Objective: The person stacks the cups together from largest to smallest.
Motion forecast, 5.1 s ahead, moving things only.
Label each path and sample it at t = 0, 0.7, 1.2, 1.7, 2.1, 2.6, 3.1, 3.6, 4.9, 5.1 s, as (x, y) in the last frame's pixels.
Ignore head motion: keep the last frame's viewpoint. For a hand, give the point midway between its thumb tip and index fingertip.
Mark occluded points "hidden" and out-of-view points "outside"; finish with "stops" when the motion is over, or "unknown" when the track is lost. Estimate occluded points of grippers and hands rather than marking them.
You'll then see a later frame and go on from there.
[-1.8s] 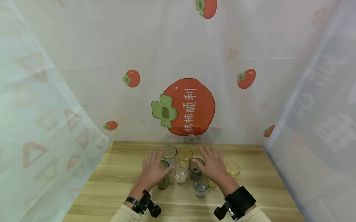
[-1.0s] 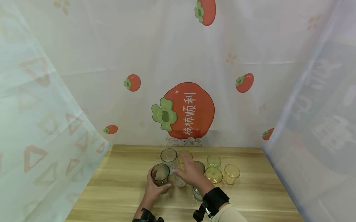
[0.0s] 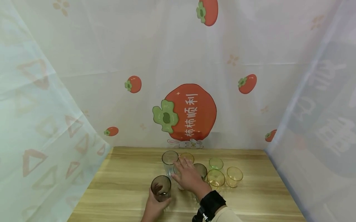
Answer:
tall smoky brown tumbler: (162, 188) (163, 193) (163, 193) (162, 193) (162, 193) (163, 194) (163, 193) (163, 195) (163, 200) (163, 201)
tall clear tumbler: hidden hidden (182, 184) (183, 184) (183, 185) (181, 178) (176, 174) (162, 173) (161, 190) (161, 189)
right hand: (170, 168) (171, 171) (172, 178) (175, 183) (175, 183) (174, 173) (169, 166) (155, 170) (153, 187) (155, 183)

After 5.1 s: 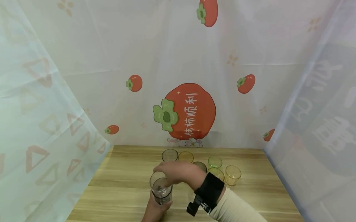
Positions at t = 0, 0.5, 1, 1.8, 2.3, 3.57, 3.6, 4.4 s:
tall blue-gray tumbler: (170, 157) (170, 157) (169, 162) (168, 163) (169, 163) (180, 177) (181, 177) (183, 180)
right hand: (155, 180) (166, 160) (161, 157) (158, 158) (158, 161) (170, 176) (171, 177) (175, 177)

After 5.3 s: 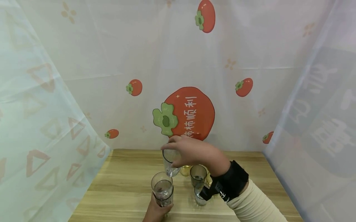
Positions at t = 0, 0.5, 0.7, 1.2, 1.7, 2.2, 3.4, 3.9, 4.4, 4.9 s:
tall blue-gray tumbler: (172, 162) (163, 171) (163, 173) (163, 177) stops
right hand: (164, 160) (154, 170) (154, 172) (154, 177) (154, 181) (162, 174) (190, 182) (189, 186) (197, 176) (203, 174)

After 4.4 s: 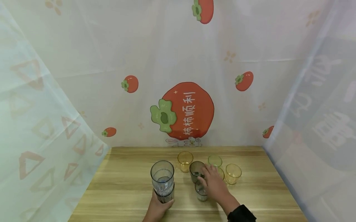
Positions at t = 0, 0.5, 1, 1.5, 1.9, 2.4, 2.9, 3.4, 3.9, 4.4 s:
wide yellow translucent cup: (219, 175) (216, 177) (216, 179) (217, 182) (218, 185) (219, 191) (220, 193) (221, 194) (216, 182) (202, 175)
right hand: (197, 174) (203, 171) (205, 175) (206, 177) (208, 179) (210, 187) (215, 192) (215, 193) (209, 183) (195, 175)

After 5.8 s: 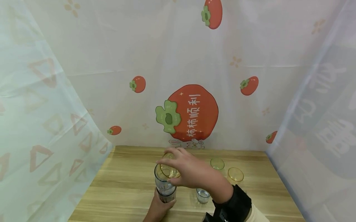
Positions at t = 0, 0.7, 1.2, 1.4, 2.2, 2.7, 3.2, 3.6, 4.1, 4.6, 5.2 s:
short smoky brown cup: (202, 171) (202, 171) (202, 171) (202, 171) (202, 171) (199, 171) (196, 169) (196, 170) (197, 171) (195, 172) (191, 175)
right hand: (159, 174) (156, 173) (156, 170) (163, 166) (193, 165) (191, 167) (190, 168) (191, 168) (190, 168) (188, 169) (184, 172)

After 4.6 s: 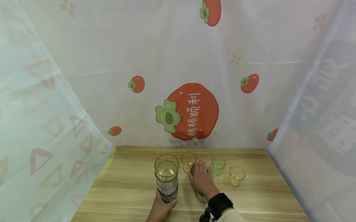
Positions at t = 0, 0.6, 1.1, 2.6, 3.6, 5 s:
short smoky brown cup: (196, 173) (192, 176) (187, 182) (185, 185) (181, 158) (158, 169)
right hand: (189, 169) (185, 172) (180, 180) (178, 181) (177, 147) (155, 157)

